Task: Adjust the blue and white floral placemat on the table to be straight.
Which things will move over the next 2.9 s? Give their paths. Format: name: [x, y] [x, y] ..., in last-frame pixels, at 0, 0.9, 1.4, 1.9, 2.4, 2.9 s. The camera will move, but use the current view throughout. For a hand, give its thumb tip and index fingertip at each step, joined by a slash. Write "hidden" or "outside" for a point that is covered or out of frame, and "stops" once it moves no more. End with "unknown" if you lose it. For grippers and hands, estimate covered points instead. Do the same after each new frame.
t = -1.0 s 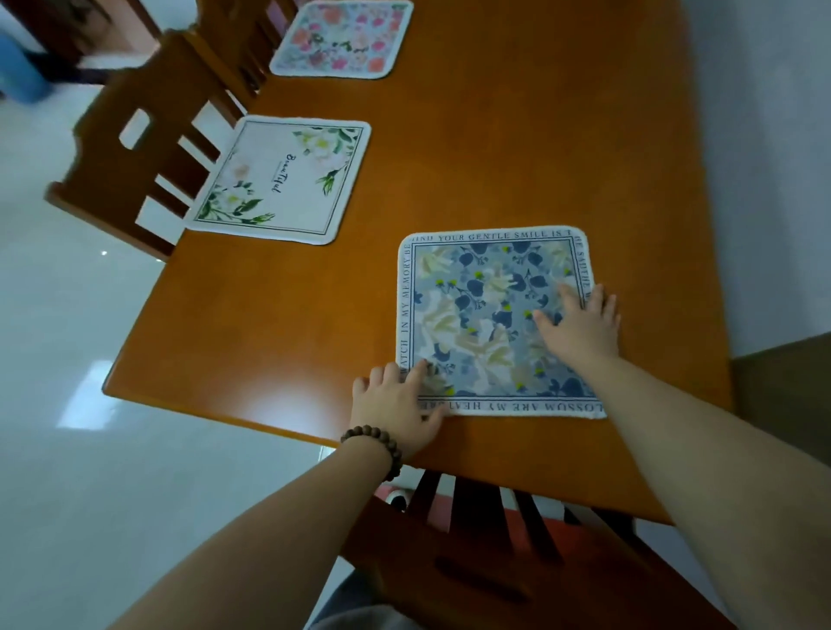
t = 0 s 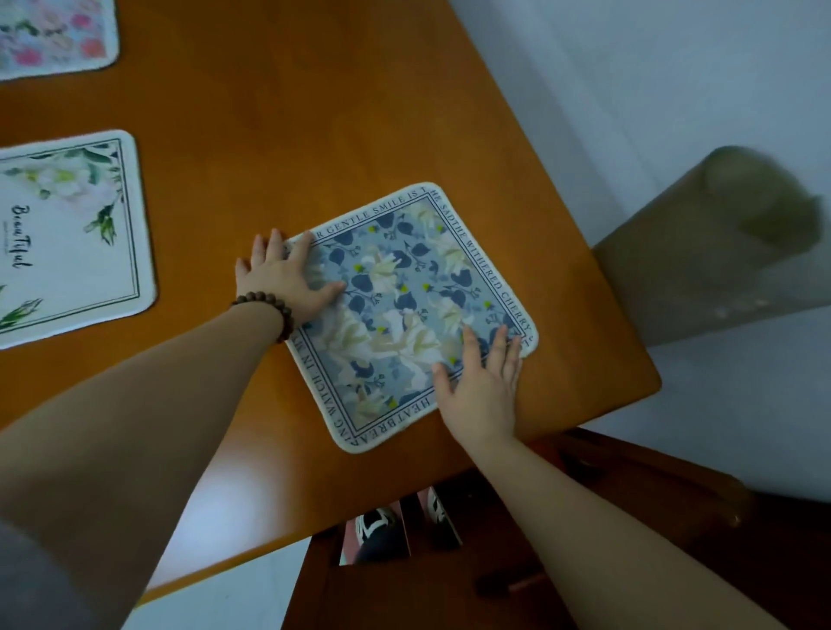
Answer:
blue and white floral placemat: [400, 313] [441, 356] [440, 352] [433, 351] [433, 362] [441, 377]
left hand: [346, 280]/[307, 230] [402, 435]/[335, 401] [426, 429]/[348, 384] [442, 488]/[364, 394] [429, 486]/[371, 424] [425, 474]/[358, 408]
right hand: [440, 359]/[472, 323] [497, 333]/[495, 292] [492, 383]/[509, 330] [495, 466]/[503, 351] [509, 452]/[505, 357] [508, 428]/[523, 352]

